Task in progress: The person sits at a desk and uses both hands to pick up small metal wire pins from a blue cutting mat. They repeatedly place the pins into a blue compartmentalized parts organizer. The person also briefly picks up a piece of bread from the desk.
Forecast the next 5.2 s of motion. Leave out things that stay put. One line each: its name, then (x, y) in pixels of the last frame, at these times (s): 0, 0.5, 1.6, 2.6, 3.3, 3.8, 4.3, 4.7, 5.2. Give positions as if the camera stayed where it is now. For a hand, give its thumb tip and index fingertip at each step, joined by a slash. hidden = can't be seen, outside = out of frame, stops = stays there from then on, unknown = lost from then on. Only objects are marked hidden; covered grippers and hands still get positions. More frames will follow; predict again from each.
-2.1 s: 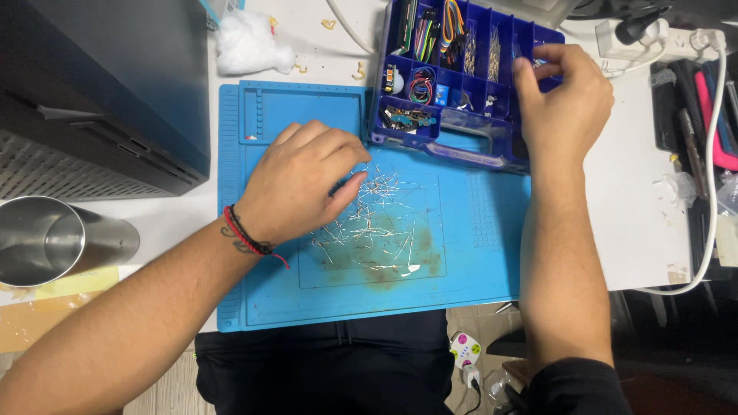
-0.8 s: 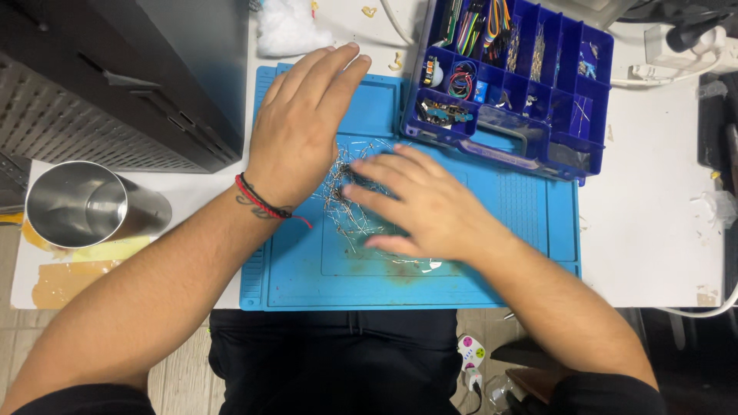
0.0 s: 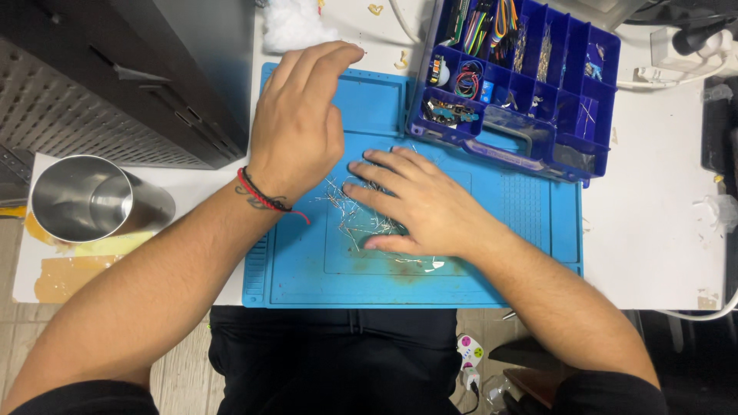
pile of metal wire pins: (363, 205) (395, 182) (403, 207) stops
thin metal wire pin: hidden hidden (419, 231) (421, 226) (471, 144) (573, 51) hidden hidden hidden
left hand: (316, 111)/(356, 56) (328, 100)/(359, 61) (329, 122)/(372, 79) (414, 218)/(413, 187) (402, 163)/(397, 160) (391, 162)/(405, 175) (414, 183)/(413, 178) (421, 194)/(416, 187) (421, 191)/(418, 184)
right hand: (361, 250)/(345, 190) (367, 279)/(327, 225) (417, 256)/(436, 243) (434, 224)/(435, 217) (470, 151)/(471, 132) (569, 60)/(580, 54) (483, 141)/(483, 130) (424, 180)/(422, 177) (432, 180)/(434, 178)

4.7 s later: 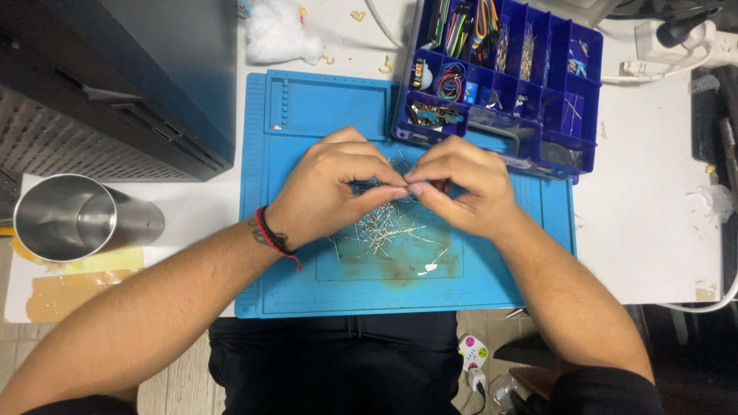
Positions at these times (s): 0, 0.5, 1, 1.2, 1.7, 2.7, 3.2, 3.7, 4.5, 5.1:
pile of metal wire pins: (378, 219) (378, 219) (378, 219) (378, 219) (378, 219) (378, 219) (378, 219) (378, 219) (354, 224) (346, 219)
thin metal wire pin: (408, 187) (413, 189) (410, 188) (409, 188) (406, 187) (518, 43) hidden hidden hidden hidden
left hand: (408, 199)/(403, 192) (408, 196)/(405, 189) (407, 193)/(408, 188) (405, 191)/(405, 189) (403, 189)/(401, 188) (378, 158)/(361, 164) (381, 169)/(400, 135) (398, 188)/(349, 186) (328, 122)/(370, 105) (324, 137)/(364, 115)
right hand: (411, 185)/(408, 181) (419, 184)/(421, 183) (415, 186)/(416, 185) (413, 186)/(415, 184) (412, 185)/(414, 184) (523, 44)/(534, 33) (358, 221)/(379, 180) (393, 221)/(391, 166) (355, 208)/(346, 196) (353, 224)/(353, 221)

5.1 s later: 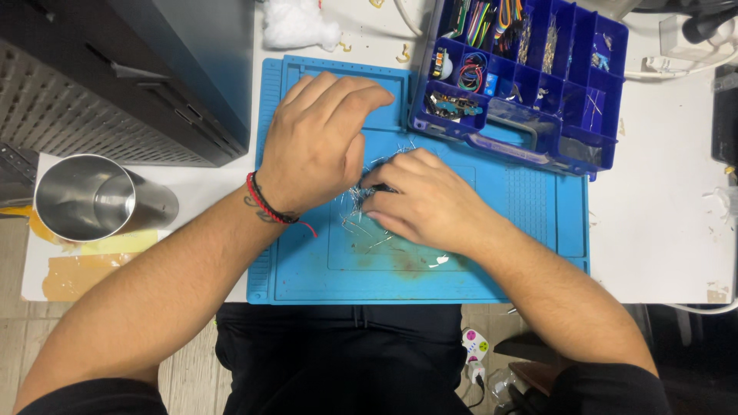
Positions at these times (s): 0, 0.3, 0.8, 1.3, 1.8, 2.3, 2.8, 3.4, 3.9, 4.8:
pile of metal wire pins: (363, 205) (366, 202) (368, 204) (413, 200) stops
thin metal wire pin: hidden hidden hidden hidden (423, 151) (421, 152) (418, 147) (422, 158) (417, 159) (416, 168)
left hand: (343, 121)/(386, 99) (343, 123)/(386, 100) (345, 126)/(387, 102) (346, 128)/(388, 103) (419, 162)/(417, 150) (414, 153)/(422, 148) (401, 140)/(409, 140) (411, 152)/(421, 154) (407, 157)/(413, 155) (404, 156)/(408, 155)
right hand: (367, 212)/(367, 208) (363, 227)/(354, 213) (374, 216)/(370, 206) (371, 211)/(372, 219) (425, 152)/(437, 148) (423, 151)/(431, 148) (439, 160)/(440, 158) (430, 154)/(430, 157) (423, 159)/(426, 157) (421, 171)/(427, 168)

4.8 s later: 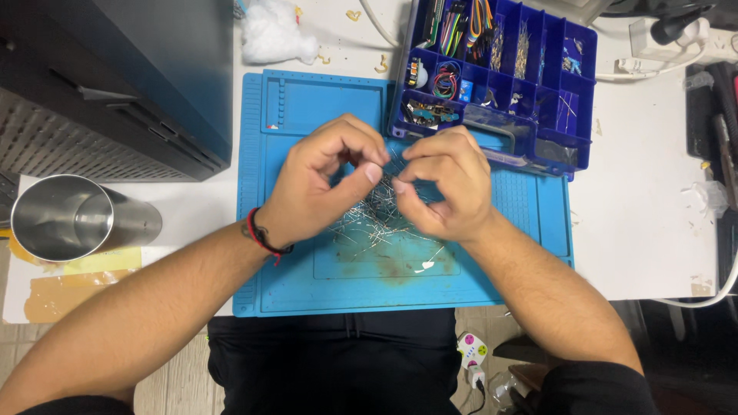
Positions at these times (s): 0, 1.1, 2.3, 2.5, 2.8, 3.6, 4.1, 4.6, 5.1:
thin metal wire pin: (392, 176) (399, 171) (503, 75) (536, 31) hidden hidden hidden hidden hidden
left hand: (378, 166)/(382, 165) (387, 167)/(397, 163) (389, 167)/(389, 145) (388, 166)/(385, 149) (363, 166)/(382, 152) (379, 208)/(377, 195) (390, 172)/(396, 170) (386, 168)/(395, 160) (388, 171)/(396, 169)
right hand: (397, 179)/(403, 177) (405, 168)/(405, 167) (513, 70)/(524, 67) (542, 33)/(560, 23) (519, 27)/(531, 22) (420, 159)/(410, 154) (399, 186)/(404, 168) (394, 178)/(400, 163) (395, 170)/(397, 164)

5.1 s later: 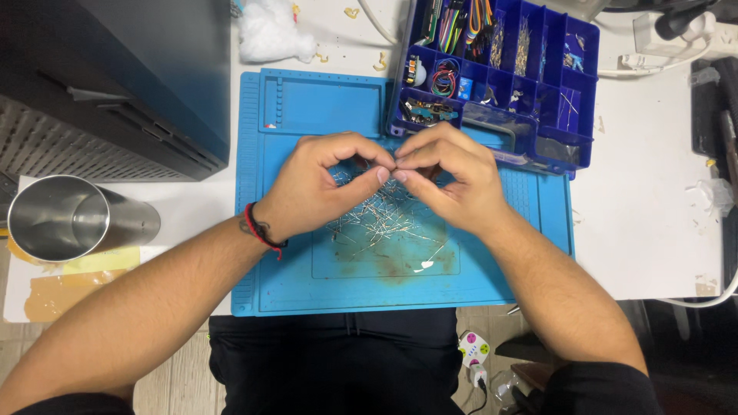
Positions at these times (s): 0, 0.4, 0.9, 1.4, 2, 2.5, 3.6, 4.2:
right hand: (393, 169)/(395, 163) (397, 163)/(402, 159) (401, 161)/(403, 162) (399, 163)/(406, 165) (398, 167)/(407, 168) (393, 178)/(402, 182) stops

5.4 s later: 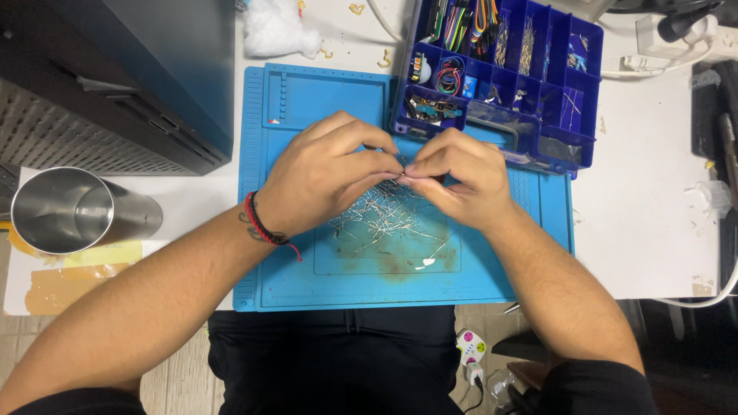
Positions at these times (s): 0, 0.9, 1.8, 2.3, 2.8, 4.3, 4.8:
thin metal wire pin: (402, 175) (402, 166) (400, 164) (400, 170) (403, 171) (402, 167) (574, 35)
right hand: (399, 173)/(405, 175) (411, 161)/(414, 163) (404, 164)/(405, 162) (403, 165)/(405, 166) (401, 174)/(408, 169) (405, 165)/(408, 166) (571, 35)/(586, 31)

